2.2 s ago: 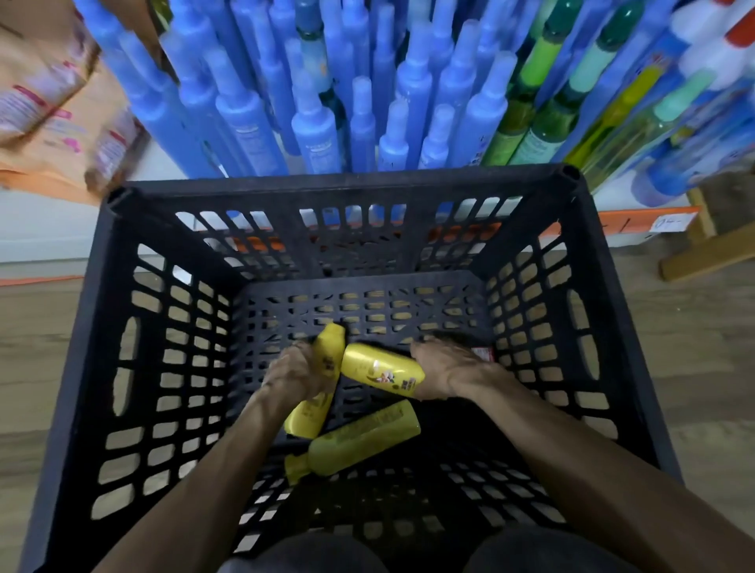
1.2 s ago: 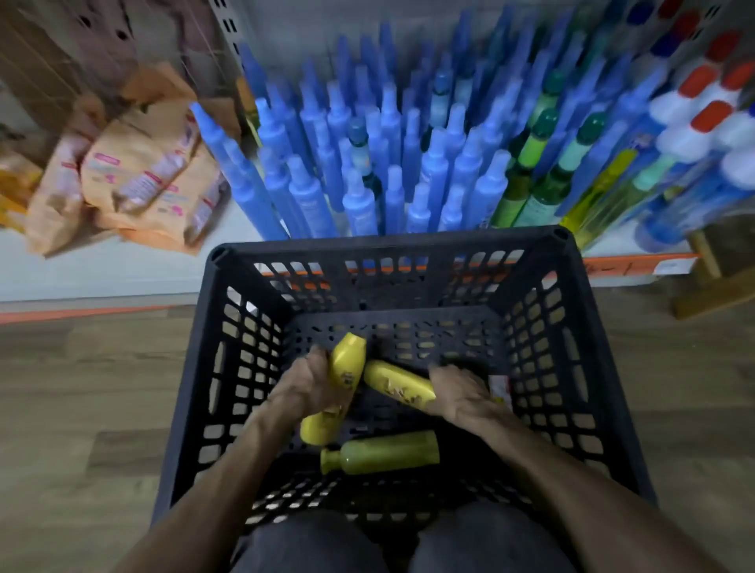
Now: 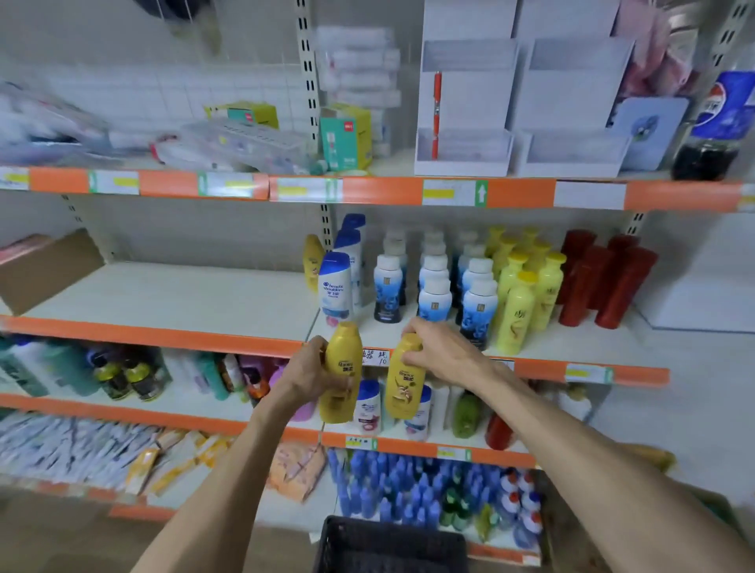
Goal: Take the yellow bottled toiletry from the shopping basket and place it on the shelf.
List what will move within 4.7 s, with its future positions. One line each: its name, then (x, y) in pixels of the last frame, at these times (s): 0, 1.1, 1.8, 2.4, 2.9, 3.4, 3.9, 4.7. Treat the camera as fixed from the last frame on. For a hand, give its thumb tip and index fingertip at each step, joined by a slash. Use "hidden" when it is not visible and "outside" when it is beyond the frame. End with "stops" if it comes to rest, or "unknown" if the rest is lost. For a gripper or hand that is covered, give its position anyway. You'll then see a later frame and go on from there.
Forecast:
golden yellow cartoon shampoo bottle: (341, 373) (233, 286) (291, 275) (300, 271) (301, 272) (299, 270) (301, 270) (306, 268)
golden yellow cartoon shampoo bottle: (405, 377) (279, 298) (298, 298) stops
left hand: (353, 386)/(333, 357) (242, 301)/(233, 283) (298, 289)/(292, 274) (302, 285)/(300, 272) (300, 288)/(301, 278) (299, 284)/(300, 276) (300, 285)/(302, 273) (251, 327)/(251, 303)
right hand: (402, 356)/(406, 337) (264, 280)/(271, 264) (287, 277)/(292, 265) (281, 276)/(288, 263) (281, 275)/(288, 264) (285, 278)/(291, 265) (287, 281)/(290, 266) (279, 320)/(294, 301)

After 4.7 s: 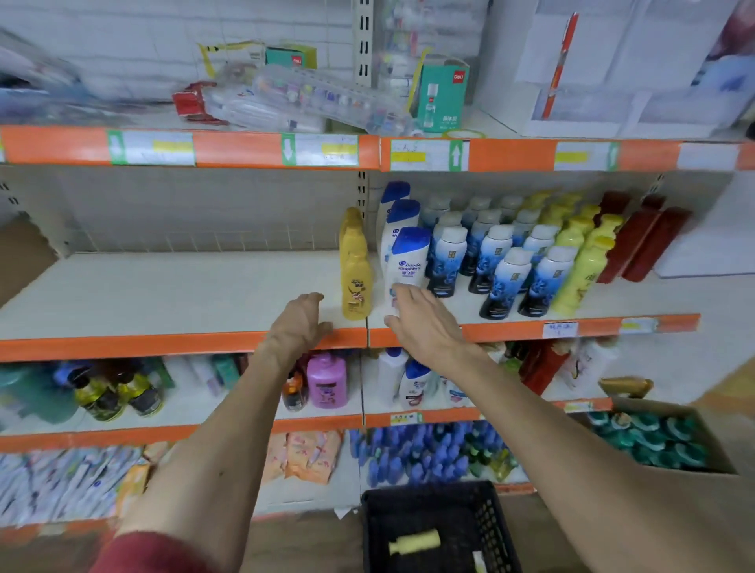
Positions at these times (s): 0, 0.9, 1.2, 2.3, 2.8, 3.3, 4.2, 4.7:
pale yellow cylindrical bottle: (415, 542) (415, 542) (415, 542) (419, 542) (462, 510) (556, 442) (701, 314) (643, 276)
left hand: (330, 323)/(317, 294) (448, 462)/(425, 412) (441, 487)/(424, 446) (410, 558)/(403, 534) unknown
right hand: (388, 313)/(394, 288) (519, 442)/(521, 395) (504, 465)/(508, 430) (447, 530)/(449, 516) (483, 538)/(486, 516) (665, 421)/(656, 388) outside (730, 259)/(722, 244)

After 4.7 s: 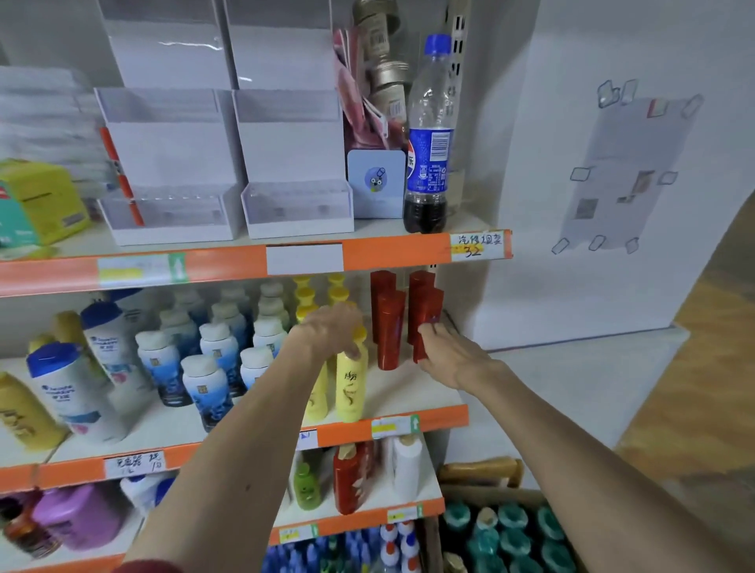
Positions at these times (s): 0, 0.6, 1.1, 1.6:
right hand: (423, 355)/(424, 336) (404, 349)/(405, 323) (401, 349)/(405, 320) (405, 344)/(415, 313)

